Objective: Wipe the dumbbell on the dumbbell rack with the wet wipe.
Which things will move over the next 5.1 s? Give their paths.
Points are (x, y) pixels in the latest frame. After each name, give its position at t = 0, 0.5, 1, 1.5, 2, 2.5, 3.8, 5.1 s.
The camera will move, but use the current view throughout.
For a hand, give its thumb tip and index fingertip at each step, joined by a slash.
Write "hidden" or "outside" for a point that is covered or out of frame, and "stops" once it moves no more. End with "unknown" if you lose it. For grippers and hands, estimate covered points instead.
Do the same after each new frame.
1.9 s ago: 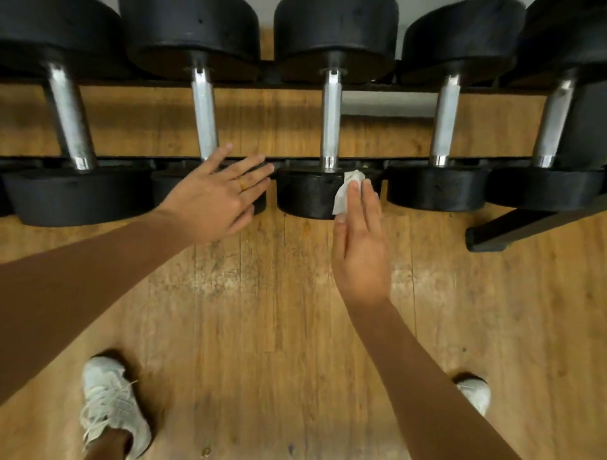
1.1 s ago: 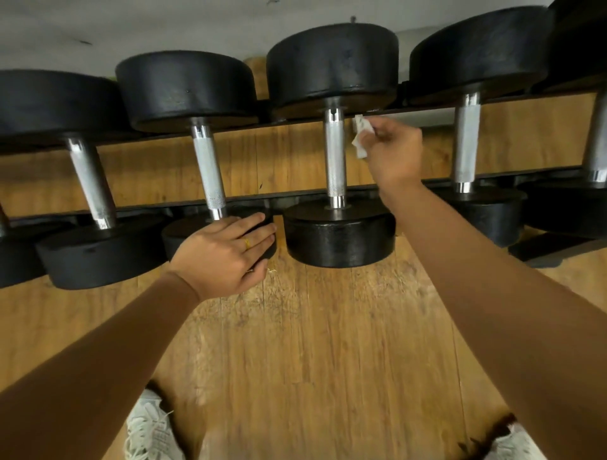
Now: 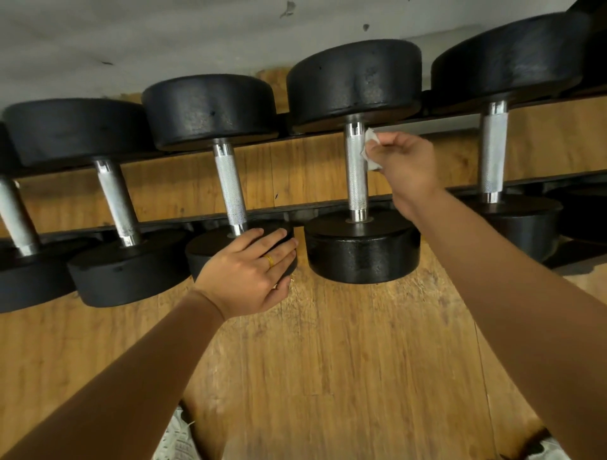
white wet wipe: (371, 149) (372, 155) (373, 152) (374, 189) (376, 140) (372, 147) (378, 150) (369, 197)
right hand: (366, 147)/(366, 141) (368, 152)/(366, 146) (370, 150)/(368, 142) (369, 184)/(372, 176) (370, 143)/(370, 135) (366, 154)/(364, 140) (380, 152)/(383, 136) (364, 189)/(365, 183)

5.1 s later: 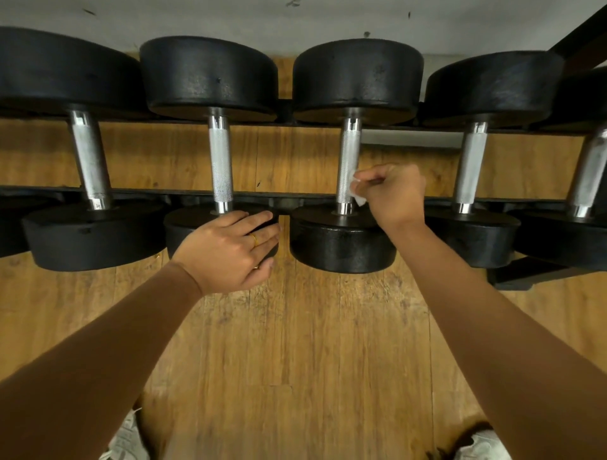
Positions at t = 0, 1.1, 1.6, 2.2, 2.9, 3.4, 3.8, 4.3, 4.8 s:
white wet wipe: (358, 192) (351, 137) (348, 162) (344, 204) (350, 155) (344, 202) (339, 202) (339, 154) (341, 155)
right hand: (354, 184)/(356, 178) (355, 141)/(352, 142) (351, 161)/(352, 156) (344, 203)/(344, 198) (354, 152)/(353, 149) (346, 196)/(346, 193) (345, 200)/(341, 197) (381, 156)/(335, 139) (383, 162)/(335, 151)

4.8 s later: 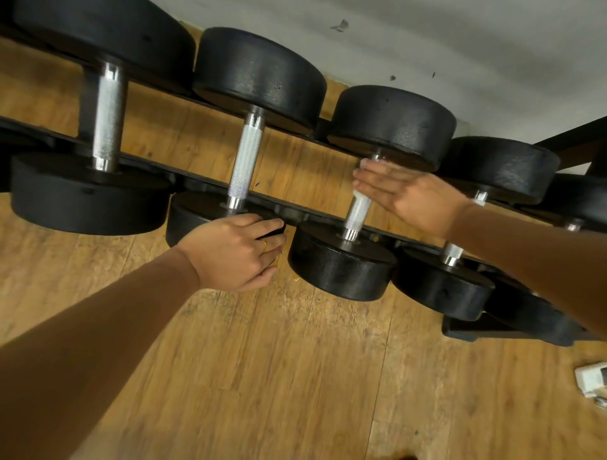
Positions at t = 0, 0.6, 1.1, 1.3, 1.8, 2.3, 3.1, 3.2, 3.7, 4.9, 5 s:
white wet wipe: (360, 185) (357, 205) (348, 225) (357, 174) (349, 168) (352, 177) (358, 192) (360, 190) (342, 202) (448, 145) (445, 151)
left hand: (277, 262)/(274, 242) (277, 261)/(275, 241) (277, 263)/(274, 242) (277, 263)/(274, 239) (277, 261)/(271, 241) (276, 261)/(272, 239) (279, 263)/(274, 245) (281, 262)/(276, 247) (276, 265)/(273, 256) (283, 272)/(271, 270) (283, 273)/(272, 271)
right hand: (396, 201)/(357, 180) (384, 220)/(345, 207) (382, 230)/(341, 220) (384, 193)/(346, 170) (380, 198)/(341, 169) (360, 239)/(327, 220) (367, 228)/(334, 205) (364, 229)/(335, 205) (357, 212)/(335, 199) (451, 145)/(437, 127) (433, 159)/(446, 130)

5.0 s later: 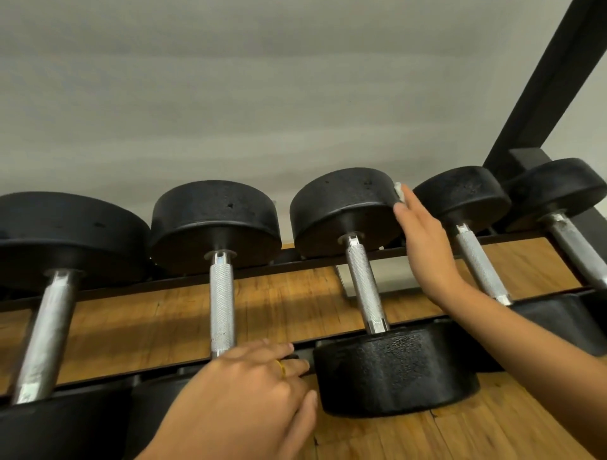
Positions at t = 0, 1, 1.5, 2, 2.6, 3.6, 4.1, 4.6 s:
white wet wipe: (399, 193) (404, 189) (396, 183) (395, 181) (377, 189) (361, 168) (346, 179) (330, 201)
left hand: (326, 417)/(309, 435) (257, 265)/(247, 217) (262, 253)/(245, 204) stops
right hand: (395, 200)/(387, 182) (409, 186)/(404, 175) (401, 186)/(393, 175) (404, 188)/(396, 173) (382, 208)/(383, 178) (343, 196)/(362, 157) (329, 224)/(351, 166) (325, 244)/(335, 185)

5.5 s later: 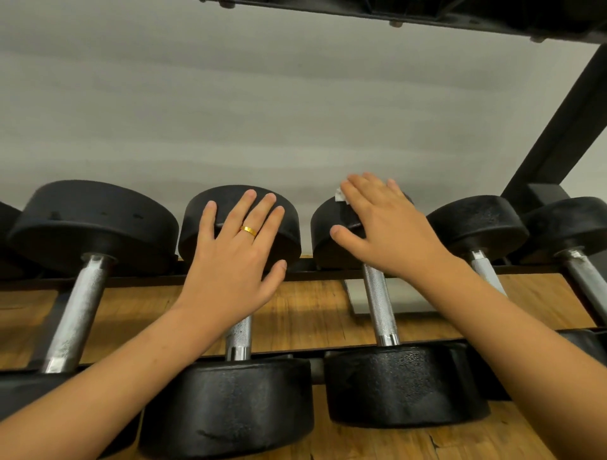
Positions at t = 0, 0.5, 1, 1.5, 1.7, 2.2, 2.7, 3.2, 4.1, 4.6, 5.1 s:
white wet wipe: (341, 195) (320, 223) (316, 227) (317, 217) (335, 215) (388, 195) (299, 208) (297, 225) (275, 191) (259, 199) (268, 187)
left hand: (280, 259)/(272, 208) (281, 258)/(273, 206) (278, 257)/(272, 205) (279, 258)/(270, 207) (289, 259)/(272, 208) (257, 258)/(258, 207) (139, 222)/(134, 191) (124, 216)/(122, 188) stops
right hand: (333, 227)/(342, 180) (319, 259)/(316, 209) (314, 282)/(295, 236) (305, 253)/(316, 198) (334, 235)/(336, 195) (403, 200)/(396, 187) (307, 213)/(298, 205) (305, 219)/(301, 221) (273, 195)/(267, 198) (231, 224)/(271, 188) (236, 208)/(276, 175)

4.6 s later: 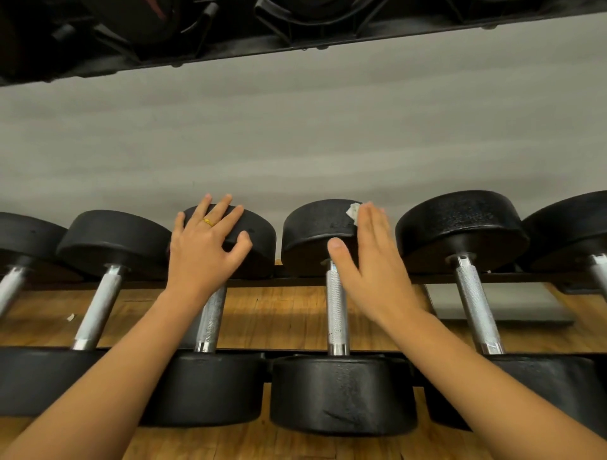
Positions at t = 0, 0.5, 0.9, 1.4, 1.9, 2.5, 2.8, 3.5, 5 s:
white wet wipe: (354, 212) (360, 201) (335, 207) (311, 211) (297, 219) (295, 237) (329, 218) (334, 199) (319, 245)
right hand: (333, 237)/(362, 201) (335, 222)/(365, 189) (323, 241)/(340, 189) (316, 256)/(312, 198) (312, 257)/(295, 208) (308, 281)/(299, 228) (310, 267)/(334, 208) (319, 231)/(339, 189) (336, 248)/(313, 229)

